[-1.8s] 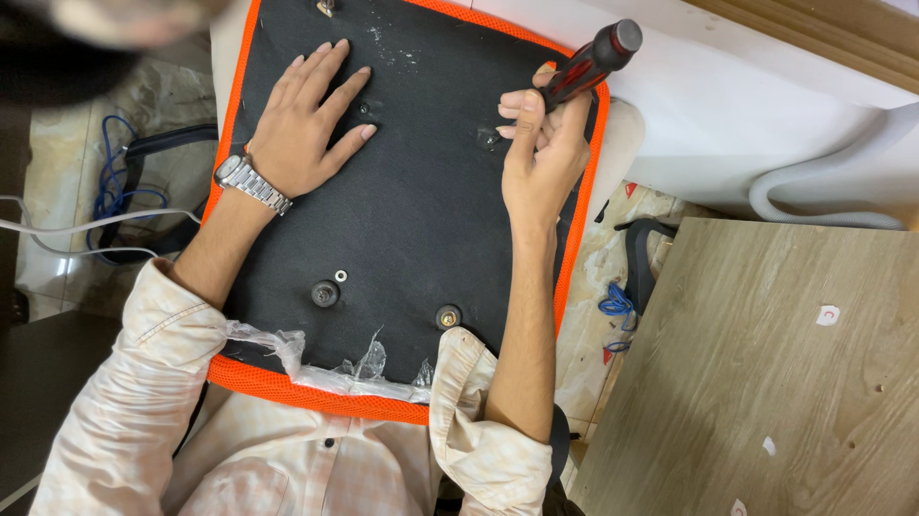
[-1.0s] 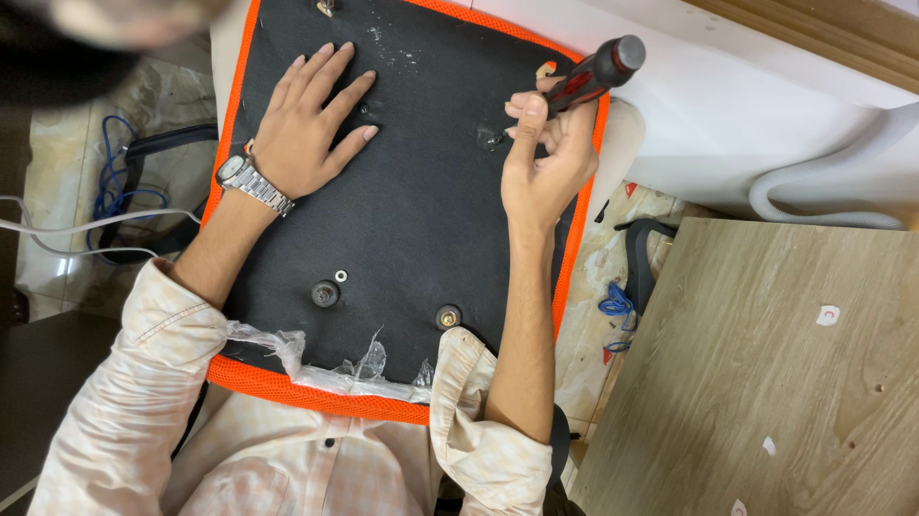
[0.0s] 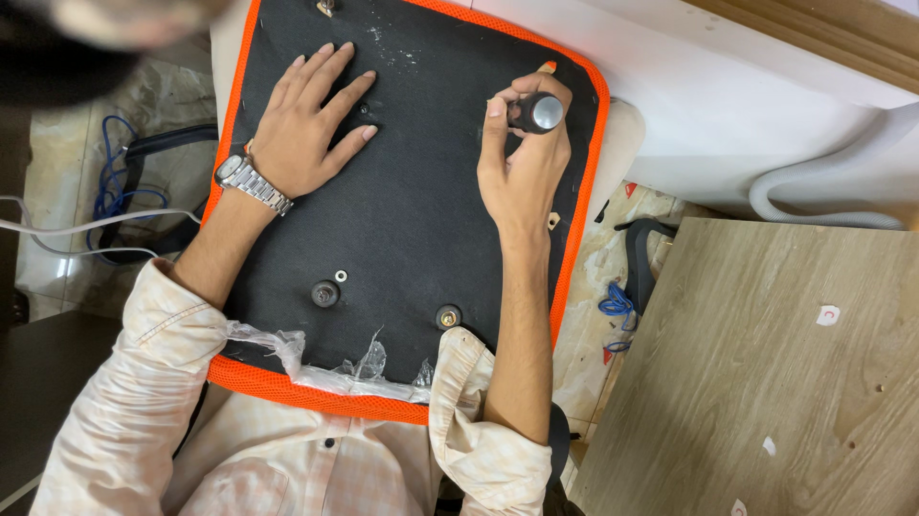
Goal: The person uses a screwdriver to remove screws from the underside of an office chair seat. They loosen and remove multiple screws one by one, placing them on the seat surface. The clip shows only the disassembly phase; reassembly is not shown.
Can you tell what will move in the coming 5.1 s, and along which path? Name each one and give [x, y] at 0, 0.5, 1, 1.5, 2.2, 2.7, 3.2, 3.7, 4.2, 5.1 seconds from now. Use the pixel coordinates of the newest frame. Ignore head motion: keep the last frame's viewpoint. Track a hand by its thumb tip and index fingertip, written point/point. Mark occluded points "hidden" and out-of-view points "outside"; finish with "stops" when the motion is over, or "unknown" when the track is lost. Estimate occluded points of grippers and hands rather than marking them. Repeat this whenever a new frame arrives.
red and black screwdriver: [531, 113] [543, 104] [496, 132] [487, 140] [503, 131] [494, 131] [488, 136] [499, 127] [599, 103] [539, 99]
left hand: [374, 132]/[369, 76] [374, 131]/[379, 80] [420, 145]/[423, 87] unknown
right hand: [495, 100]/[513, 87] [509, 96]/[530, 87] [485, 135]/[494, 98] [495, 147]/[486, 116] [514, 140]/[508, 112] [493, 141]/[499, 114] [492, 148]/[501, 126] [481, 130]/[499, 117] [565, 116]/[586, 75] [504, 109]/[536, 64]

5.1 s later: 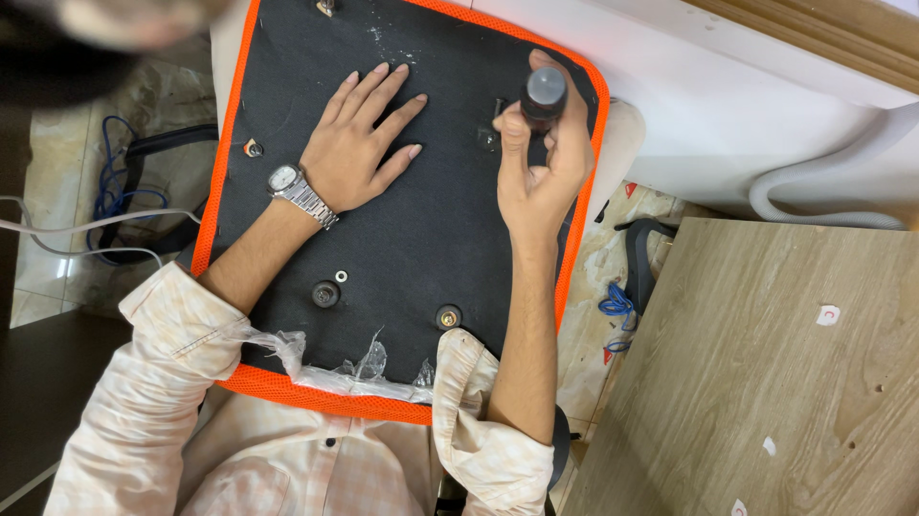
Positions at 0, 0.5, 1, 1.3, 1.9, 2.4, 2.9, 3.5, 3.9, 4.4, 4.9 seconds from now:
red and black screwdriver: [541, 100] [533, 88] [544, 89] [551, 89] [549, 90] [555, 94] [553, 89] [501, 100] [558, 95] [553, 95] [523, 91]
right hand: [507, 110]/[539, 66] [504, 107]/[538, 71] [505, 104]/[554, 70] [512, 102]/[560, 69] [509, 103]/[561, 70] [515, 102]/[567, 74] [512, 99]/[562, 73] [478, 108]/[511, 84] [518, 101]/[527, 74] [516, 100]/[521, 72] [486, 106]/[507, 83]

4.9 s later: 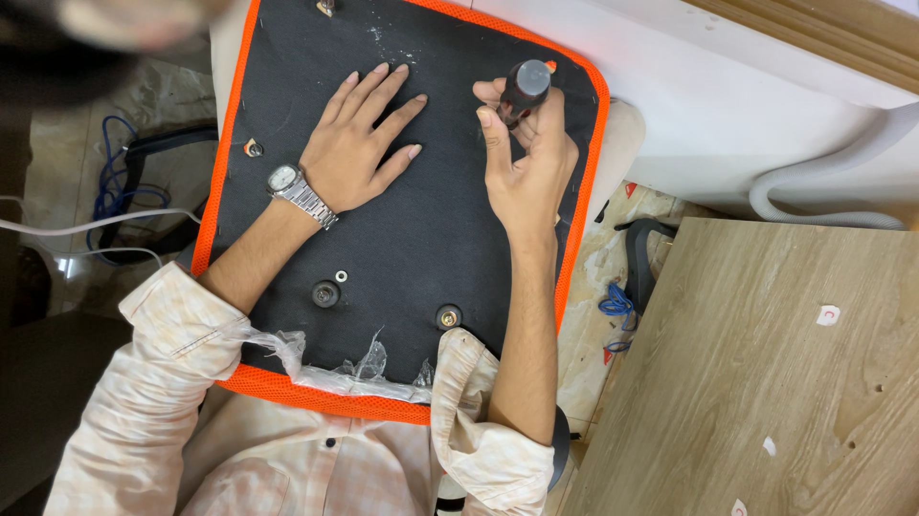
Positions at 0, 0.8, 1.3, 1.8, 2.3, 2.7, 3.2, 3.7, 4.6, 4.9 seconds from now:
red and black screwdriver: [523, 92] [531, 93] [536, 95] [537, 93] [545, 96] [536, 107] [548, 104] [550, 104] [518, 102] [533, 101]
right hand: [486, 107]/[507, 84] [492, 104]/[524, 99] [505, 106]/[517, 72] [509, 114]/[519, 75] [517, 114]/[522, 74] [498, 112]/[506, 93] [504, 109]/[520, 84] [505, 105]/[521, 83] [485, 114]/[498, 97] [507, 116]/[511, 76]

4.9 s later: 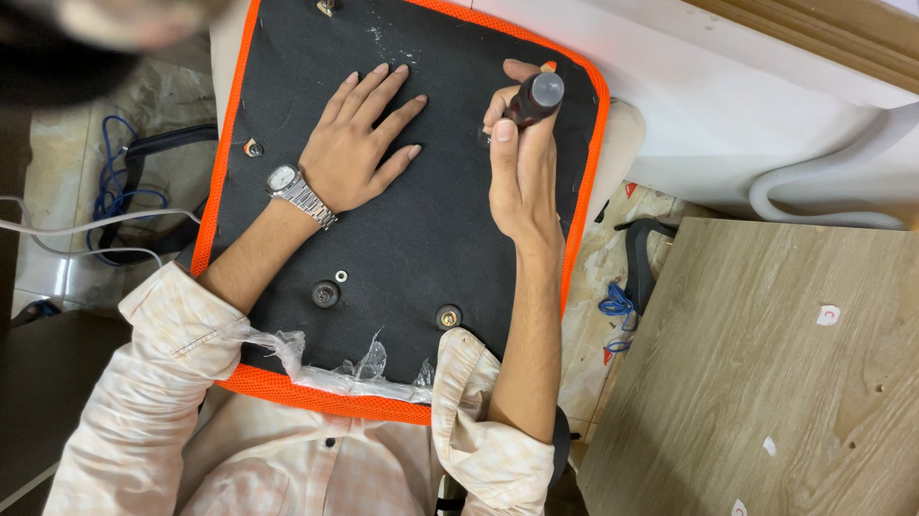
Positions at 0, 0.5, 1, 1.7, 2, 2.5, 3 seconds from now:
red and black screwdriver: [531, 102] [528, 103] [538, 101] [536, 84] [539, 105] [522, 104] [520, 111]
right hand: [506, 116]/[510, 76] [500, 119]/[507, 81] [504, 115]/[517, 71] [513, 108]/[520, 72] [502, 112]/[510, 78] [487, 111]/[492, 88] [482, 110]/[493, 93]

